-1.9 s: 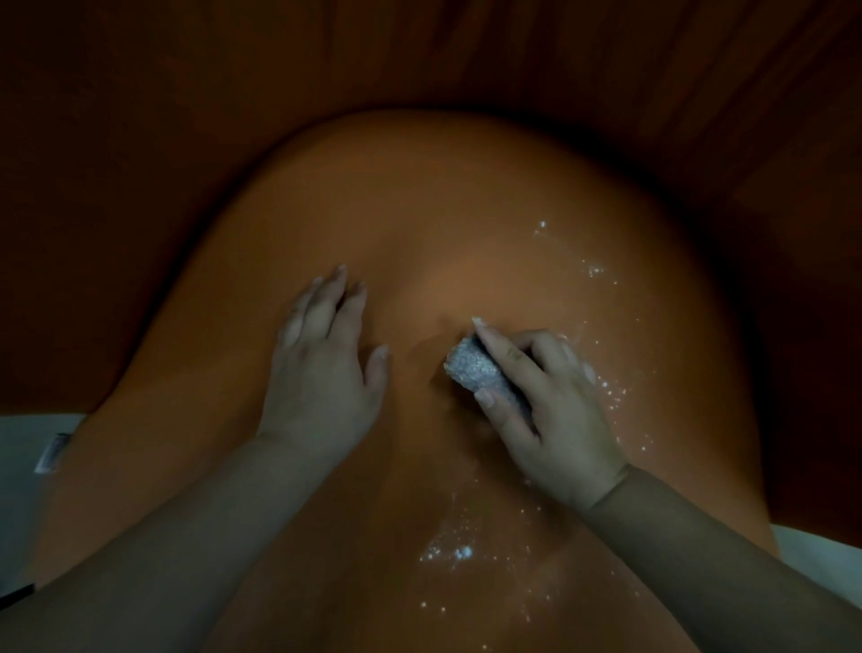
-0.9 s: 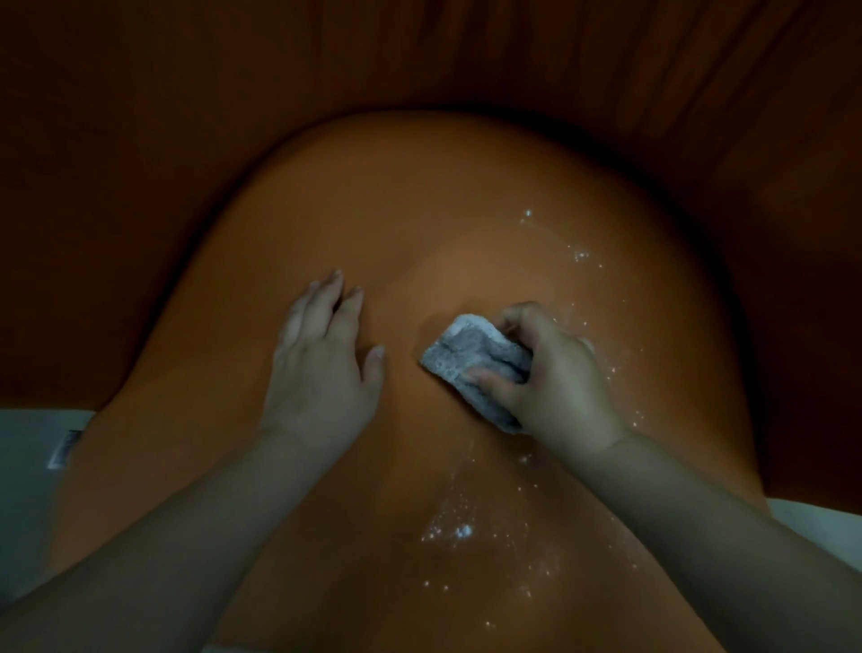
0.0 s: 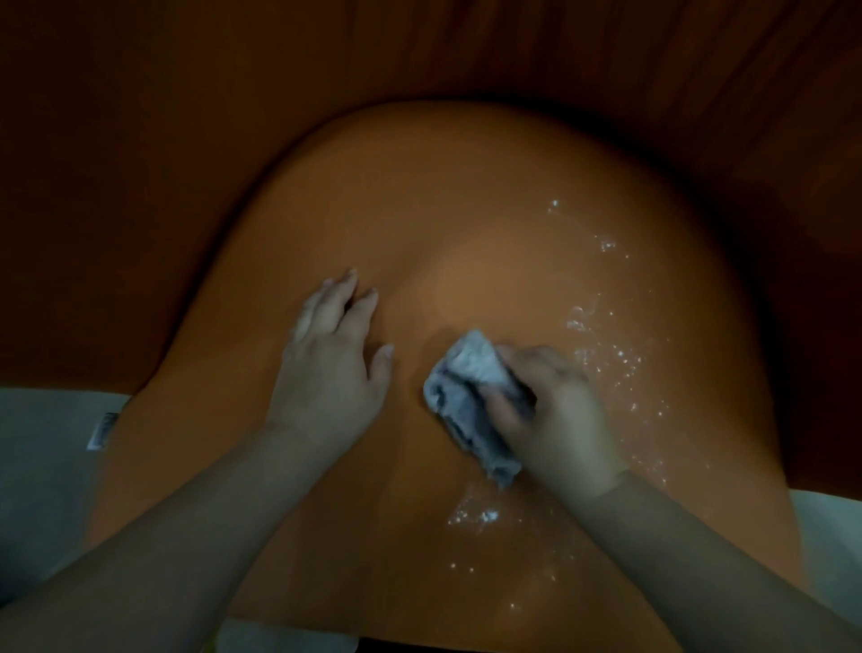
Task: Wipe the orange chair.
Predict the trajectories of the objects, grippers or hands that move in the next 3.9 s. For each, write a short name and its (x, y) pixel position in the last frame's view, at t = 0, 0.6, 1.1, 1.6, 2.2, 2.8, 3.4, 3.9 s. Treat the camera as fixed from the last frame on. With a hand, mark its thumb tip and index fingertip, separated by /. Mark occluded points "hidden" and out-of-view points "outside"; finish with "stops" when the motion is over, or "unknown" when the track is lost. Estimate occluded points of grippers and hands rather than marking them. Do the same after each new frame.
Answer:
small gray cloth: (471, 401) (559, 305) (583, 269) (588, 208) (549, 243) (611, 217) (572, 344) (558, 395)
left hand: (385, 344)/(368, 287) (417, 317)/(404, 265) (428, 307)/(417, 258) (441, 279)/(430, 231) (450, 276)/(435, 220) (472, 299)/(457, 236) (476, 319)/(466, 256) (443, 371)/(447, 302)
right hand: (483, 391)/(489, 350) (588, 278)/(584, 256) (586, 272)/(604, 213) (585, 215)/(599, 164) (571, 263)/(559, 210) (619, 243)/(630, 190) (600, 360)/(590, 312) (581, 418)/(574, 364)

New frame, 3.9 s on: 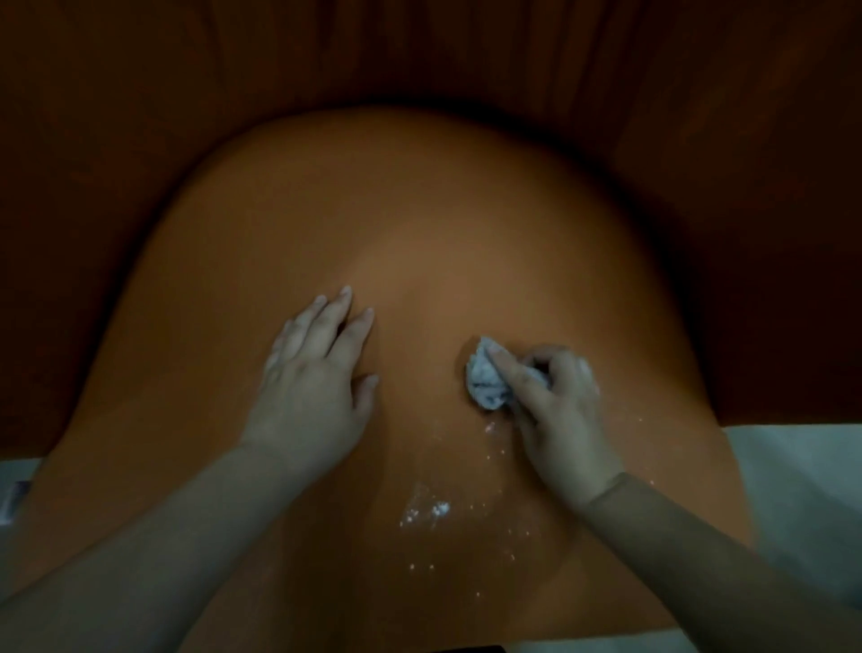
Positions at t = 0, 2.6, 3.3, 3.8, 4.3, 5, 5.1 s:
small gray cloth: (490, 377) (256, 554) (332, 573) (457, 542) (545, 505) (556, 484) (599, 435)
left hand: (373, 373)/(366, 304) (149, 569)/(128, 506) (152, 601)/(128, 534) (281, 571)/(270, 504) (350, 542)/(343, 476) (418, 439)/(408, 378) (410, 433)/(397, 372)
right hand: (517, 396)/(499, 345) (291, 571)/(254, 529) (367, 577)/(330, 543) (483, 567)/(479, 521) (560, 533)/(568, 481) (582, 500)/(572, 454) (626, 453)/(624, 404)

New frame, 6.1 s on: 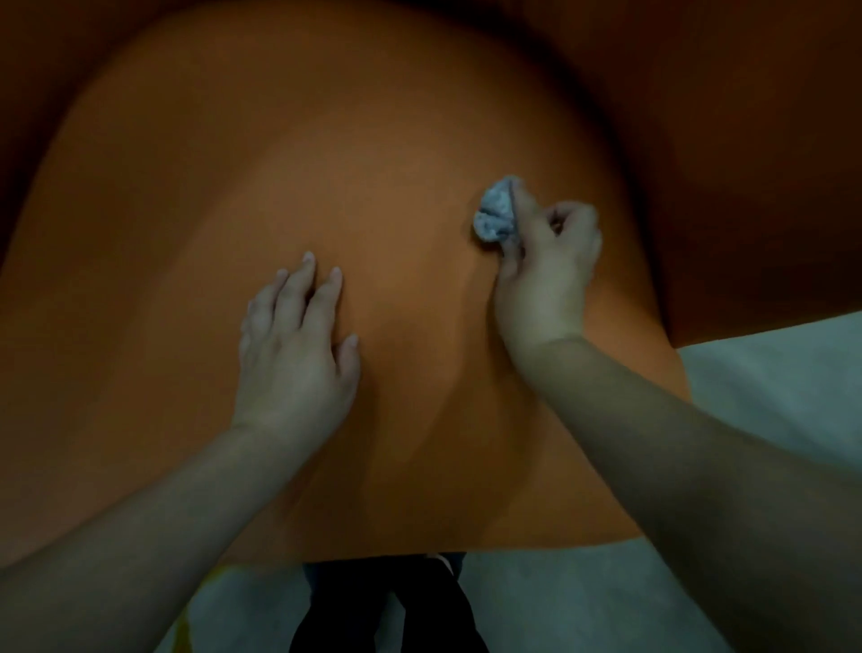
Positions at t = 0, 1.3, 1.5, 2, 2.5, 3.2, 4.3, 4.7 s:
small gray cloth: (496, 215) (348, 327) (385, 350) (300, 397) hidden hidden hidden hidden
left hand: (349, 337)/(329, 272) (233, 343)/(222, 282) (220, 382)/(215, 318) unknown
right hand: (514, 244)/(514, 181) (379, 347)/(342, 303) (413, 357)/(393, 319) (284, 372)/(312, 154) unknown

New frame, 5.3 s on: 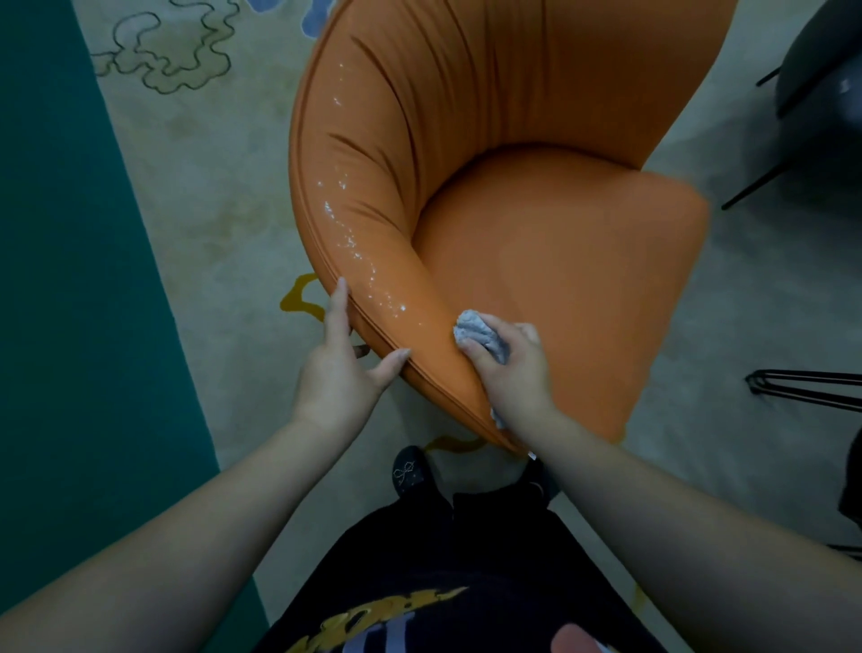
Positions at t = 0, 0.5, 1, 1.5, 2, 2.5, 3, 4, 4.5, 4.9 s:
small gray cloth: (481, 341) (446, 311) (415, 310) (390, 298) (361, 248) (321, 183) (313, 123) (338, 95) (344, 52) (353, 30)
left hand: (411, 353)/(338, 273) (396, 340)/(323, 271) (383, 328)/(311, 254) (382, 314)/(303, 248) (375, 291)/(297, 230) (345, 249)/(288, 178) (332, 214)/(290, 136) (324, 135)/(306, 56) (341, 95)/(326, 31) (346, 78)/(339, 9)
right hand: (464, 336)/(476, 310) (438, 319)/(442, 283) (415, 325)/(409, 273) (400, 317)/(381, 265) (371, 261)/(346, 215) (331, 193)/(308, 157) (314, 136)/(305, 95) (335, 111)/(341, 64) (342, 61)/(346, 19) (352, 45)/(355, 3)

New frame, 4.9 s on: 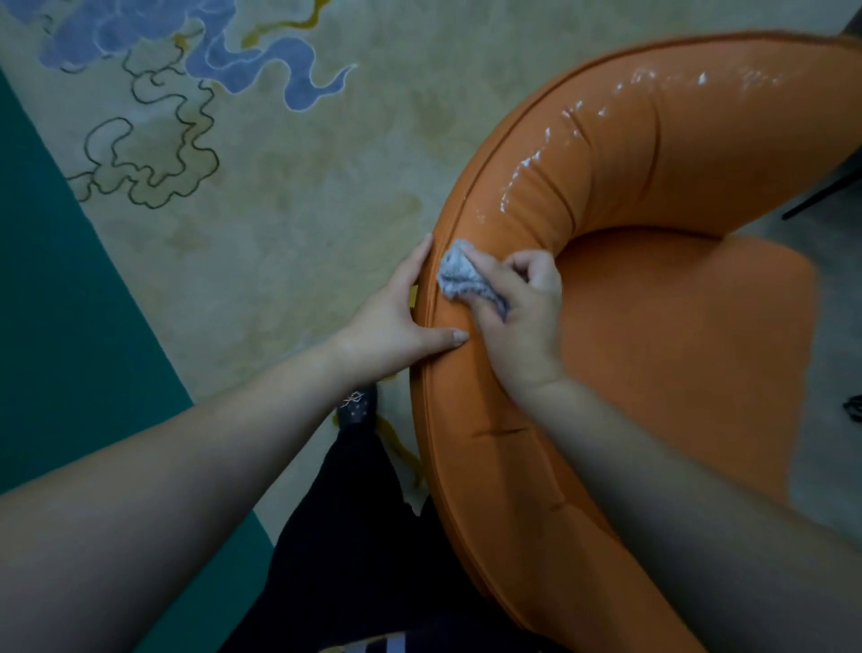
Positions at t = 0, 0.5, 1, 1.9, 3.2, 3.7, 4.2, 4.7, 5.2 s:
small gray cloth: (465, 276) (480, 175) (532, 125) (582, 110) (544, 197) (572, 154) (586, 106) (590, 115) (605, 137)
left hand: (465, 334)/(428, 233) (469, 271)/(455, 176) (484, 228)/(492, 132) (515, 118)/(520, 93) (511, 117)/(518, 97) (514, 116)/(520, 96) (537, 92)/(528, 103) (531, 99)/(527, 99) (532, 96)/(525, 97)
right hand: (465, 292)/(464, 246) (485, 186)/(486, 145) (527, 137)/(544, 98) (575, 116)/(601, 82) (540, 207)/(565, 162) (568, 164)/(597, 126) (582, 120)/(607, 79) (600, 137)/(610, 88) (617, 154)/(624, 109)

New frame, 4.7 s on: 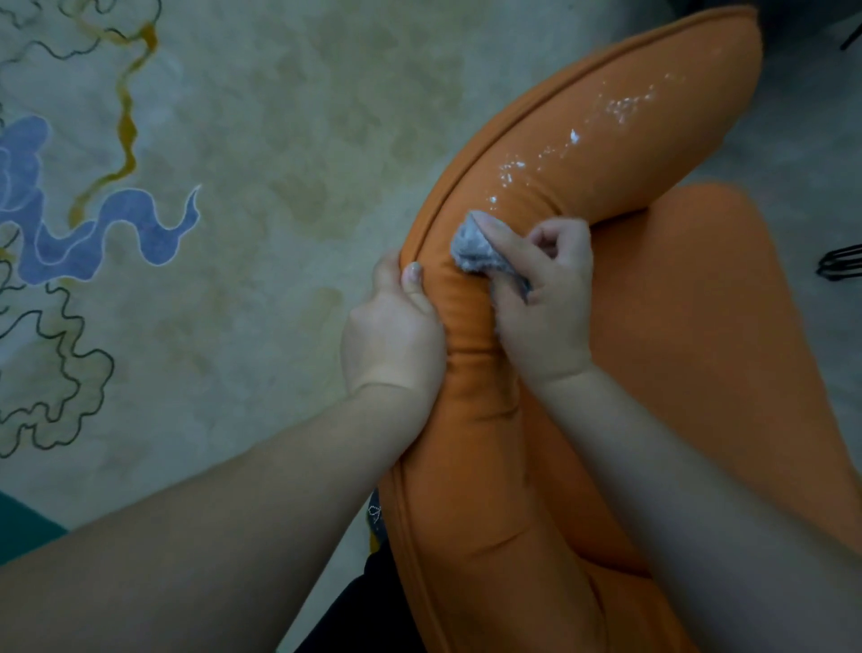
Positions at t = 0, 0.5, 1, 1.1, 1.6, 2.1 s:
small gray cloth: (480, 249) (509, 261) (551, 248) (542, 244) (501, 271) (530, 185)
left hand: (405, 264)/(398, 249) (404, 262)/(394, 248) (452, 274)/(394, 244) (445, 275)/(394, 242) (438, 271)/(396, 243) (430, 253)/(398, 252)
right hand: (504, 265)/(487, 215) (532, 272)/(514, 227) (539, 257)/(566, 202) (531, 251)/(557, 199) (497, 279)/(505, 235) (519, 187)/(541, 143)

